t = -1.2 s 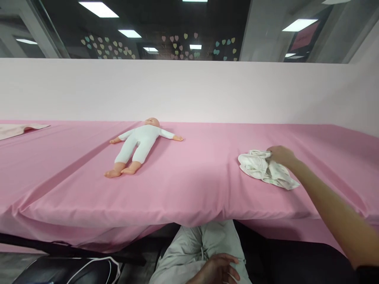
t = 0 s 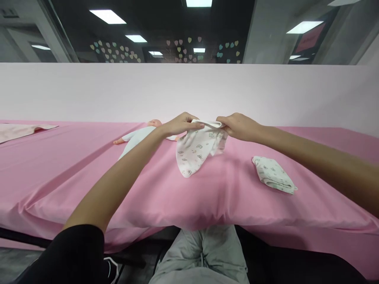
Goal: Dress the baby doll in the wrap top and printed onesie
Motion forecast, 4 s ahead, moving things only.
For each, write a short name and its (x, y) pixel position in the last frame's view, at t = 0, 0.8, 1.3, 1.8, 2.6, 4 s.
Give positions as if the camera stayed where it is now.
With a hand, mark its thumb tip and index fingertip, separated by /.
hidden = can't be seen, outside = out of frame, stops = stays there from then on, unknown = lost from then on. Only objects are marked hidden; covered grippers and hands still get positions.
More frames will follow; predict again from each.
white printed wrap top: (198, 147) (206, 149) (197, 154) (211, 148) (210, 150) (203, 134)
left hand: (205, 126)/(195, 131) (199, 111)/(205, 110) (200, 125)/(203, 128) (196, 139)/(193, 136) (170, 111)/(169, 114) (140, 86)/(144, 95)
right hand: (224, 127)/(221, 129) (193, 97)/(195, 109) (196, 121)/(191, 109) (233, 115)/(226, 109) (247, 135)/(238, 130) (255, 86)/(254, 92)

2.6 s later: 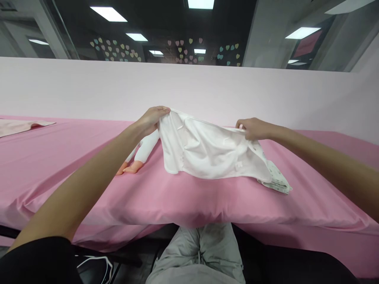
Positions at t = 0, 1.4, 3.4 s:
white printed wrap top: (210, 150) (204, 134) (202, 156)
left hand: (172, 111)/(171, 114) (144, 87)/(148, 95) (146, 132)/(141, 135)
right hand: (245, 137)/(237, 131) (254, 90)/(253, 96) unknown

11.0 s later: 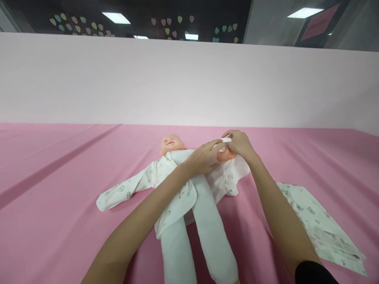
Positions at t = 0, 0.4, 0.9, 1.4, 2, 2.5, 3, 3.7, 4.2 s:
white printed wrap top: (181, 193) (181, 194) (178, 187) (181, 186) (185, 181) (184, 184) (185, 183) (212, 183) (210, 185)
left hand: (216, 161)/(226, 146) (214, 160)/(223, 151) (212, 161)/(215, 156) (199, 140)/(203, 144) (197, 156)/(203, 146) (173, 151)/(166, 155) (190, 150)/(183, 156) (150, 146)/(149, 145) (161, 168)/(161, 159)
right hand: (228, 144)/(222, 138) (229, 142)/(223, 139) (226, 141)/(218, 134) (204, 161)/(189, 157) (190, 211)/(179, 206) (194, 160)/(196, 163) (186, 162)/(188, 162) (233, 164)/(228, 165) (214, 170)/(209, 159)

